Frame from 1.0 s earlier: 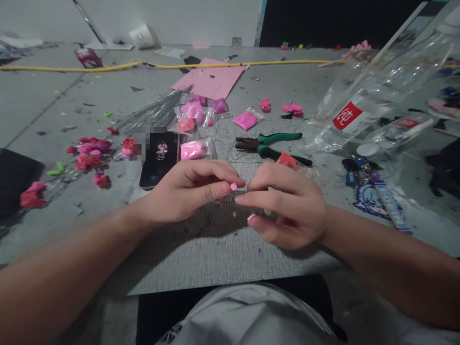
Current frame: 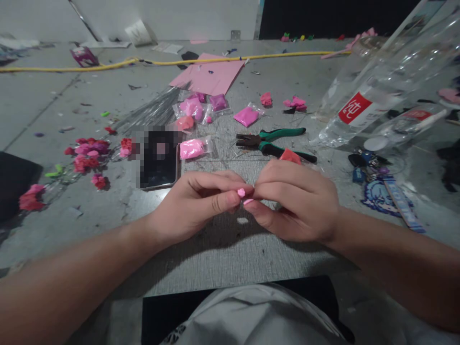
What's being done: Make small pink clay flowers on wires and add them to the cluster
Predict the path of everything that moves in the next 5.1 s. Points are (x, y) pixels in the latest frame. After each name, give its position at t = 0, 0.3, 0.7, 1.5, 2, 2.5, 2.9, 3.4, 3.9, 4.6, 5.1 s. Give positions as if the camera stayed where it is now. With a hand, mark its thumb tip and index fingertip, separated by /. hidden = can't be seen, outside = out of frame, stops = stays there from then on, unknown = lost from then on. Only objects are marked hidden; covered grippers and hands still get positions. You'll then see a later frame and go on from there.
pink clay flower bud: (241, 193) (243, 196) (244, 199) (249, 212) (248, 212) (247, 209) (248, 215) (245, 207) (238, 222) (233, 221) (233, 221)
left hand: (246, 197)/(252, 204) (244, 202)/(254, 199) (251, 213)/(262, 203) (250, 219)/(280, 211) (251, 211)/(266, 213) (249, 215)/(258, 211) (249, 213)/(262, 222) (247, 210)/(253, 215) (238, 222)/(245, 226) (241, 177)/(232, 172) (242, 177)/(241, 174)
right hand: (246, 205)/(251, 209) (246, 202)/(252, 210) (247, 204)/(259, 217) (247, 215)/(276, 233) (245, 222)/(271, 231) (248, 209)/(269, 229) (242, 221)/(266, 231) (263, 175)/(267, 194) (233, 178)/(231, 171) (243, 174)/(235, 174) (240, 177)/(235, 173)

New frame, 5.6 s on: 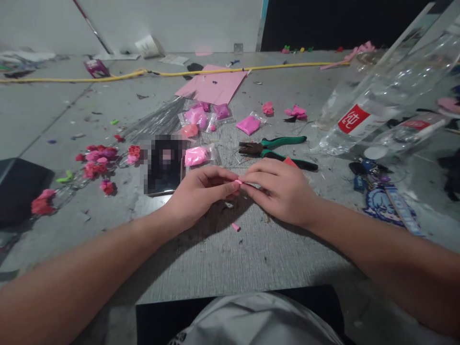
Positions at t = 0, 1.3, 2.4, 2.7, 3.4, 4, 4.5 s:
small pink clay lump: (238, 182) hidden hidden (225, 201) hidden hidden hidden
pink clay petal: hidden (245, 177) (243, 176) (242, 187) (240, 193) (237, 202) (238, 197)
left hand: (243, 186)/(239, 182) (223, 182)/(233, 182) (233, 179)/(236, 176) (242, 185)/(240, 192) (244, 194)/(241, 202) (245, 203)/(241, 210) (241, 198)/(238, 206)
right hand: (244, 186)/(239, 188) (242, 176)/(243, 175) (243, 182)/(240, 182) (241, 191)/(246, 195) (243, 191)/(248, 195) (239, 206)/(236, 206) (241, 200)/(236, 200)

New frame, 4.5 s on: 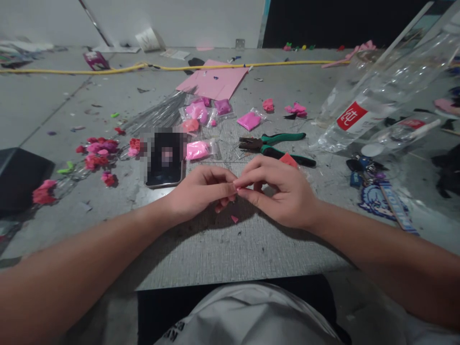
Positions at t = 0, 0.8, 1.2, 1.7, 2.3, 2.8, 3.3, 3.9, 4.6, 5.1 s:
pink clay flower bud: (234, 219) (234, 219) (234, 219) (234, 219) (244, 192) (239, 189) (242, 195) (243, 199) stops
pink clay petal: (238, 189) (243, 198) (251, 174) (246, 168) (274, 142) (254, 197) (250, 200) (249, 201) hidden hidden
left hand: (240, 190)/(237, 197) (239, 200)/(234, 203) (244, 194)/(242, 199) (231, 225)/(245, 208) (247, 199)/(248, 196) (244, 196)/(237, 194) (246, 204)/(241, 197) (248, 210)/(243, 200) (244, 204)/(249, 199) (244, 208)/(251, 202)
right hand: (241, 191)/(236, 190) (241, 200)/(245, 186) (249, 176)/(252, 177) (246, 167)/(248, 175) (281, 140)/(256, 172) (249, 206)/(249, 213) (249, 210)/(245, 214) (245, 207)/(249, 218) (247, 206)/(253, 215) (241, 212)/(258, 216)

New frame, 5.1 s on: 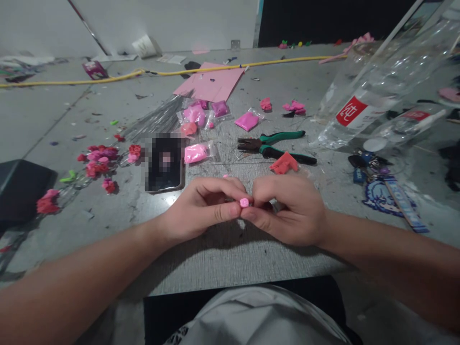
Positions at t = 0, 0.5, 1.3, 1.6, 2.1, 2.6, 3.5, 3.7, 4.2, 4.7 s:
pink clay flower bud: (244, 202) (246, 212) (238, 212) stops
small pink clay lump: (226, 176) (226, 176) (226, 176) (230, 174) (238, 178) (240, 183) (232, 180) (230, 179) (228, 181) hidden
pink clay petal: hidden hidden hidden hidden hidden hidden (242, 176) (239, 180) (241, 176) (238, 188)
left hand: (243, 211)/(250, 205) (243, 213)/(254, 216) (224, 186)/(229, 172) (235, 178)/(231, 178) (244, 183)/(237, 182) (243, 190)/(241, 178) (232, 180)/(239, 180) (233, 183)/(235, 183) (235, 185)/(236, 182) (241, 187)/(236, 195)
right hand: (240, 215)/(258, 218) (268, 160)/(266, 182) (251, 164)/(250, 167) (245, 175)/(243, 175) (242, 181)/(237, 182) (245, 185)/(249, 189) (245, 173)/(237, 176) (237, 180)/(245, 184) (239, 178)/(238, 176) (244, 191)/(240, 191)

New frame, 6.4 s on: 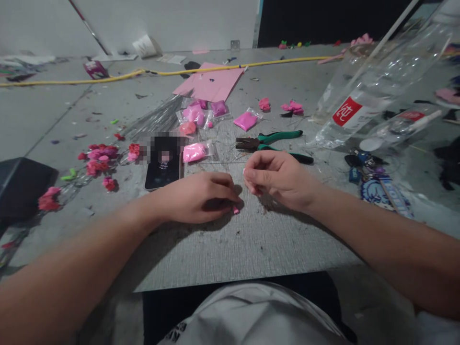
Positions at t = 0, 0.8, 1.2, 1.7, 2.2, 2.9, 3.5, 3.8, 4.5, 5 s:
pink clay flower bud: hidden (233, 182) (231, 183) (234, 188) (236, 186) (238, 198) (236, 196) (241, 202) (232, 196) (232, 196)
pink clay petal: hidden (253, 174) (242, 189) (240, 189) (241, 186) hidden hidden hidden hidden hidden
right hand: (240, 177)/(249, 179) (248, 181)/(234, 184) (243, 191)/(225, 187) (241, 190)/(219, 186) (239, 189)/(220, 185) (236, 208)/(230, 183) (236, 214)/(230, 184) (249, 166)/(250, 165) (248, 160)/(250, 161) (239, 178)/(237, 178)

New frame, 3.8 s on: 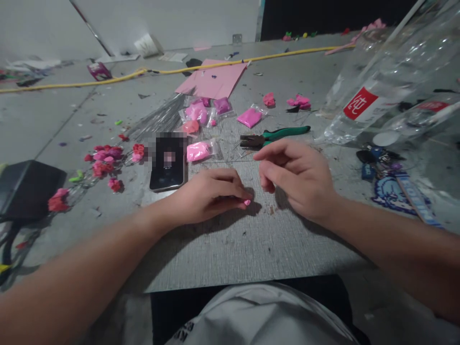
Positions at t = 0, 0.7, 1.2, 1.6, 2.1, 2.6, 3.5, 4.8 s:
pink clay flower bud: (247, 202) (237, 196) stops
small pink clay lump: hidden (232, 176) (239, 172) (240, 175) (242, 177) (236, 177) (228, 176) hidden
left hand: (246, 207)/(256, 206) (230, 178)/(237, 175) (242, 174)/(241, 170) (243, 178)/(242, 174) (247, 182)/(244, 179) (240, 179)/(231, 181) (235, 181)/(235, 180) (231, 174)/(232, 172)
right hand: (256, 165)/(256, 164) (254, 158)/(256, 160) (245, 177)/(242, 177) (246, 176)/(241, 180) (256, 168)/(265, 182) (240, 172)/(248, 176) (238, 171)/(260, 178) (240, 165)/(249, 167)

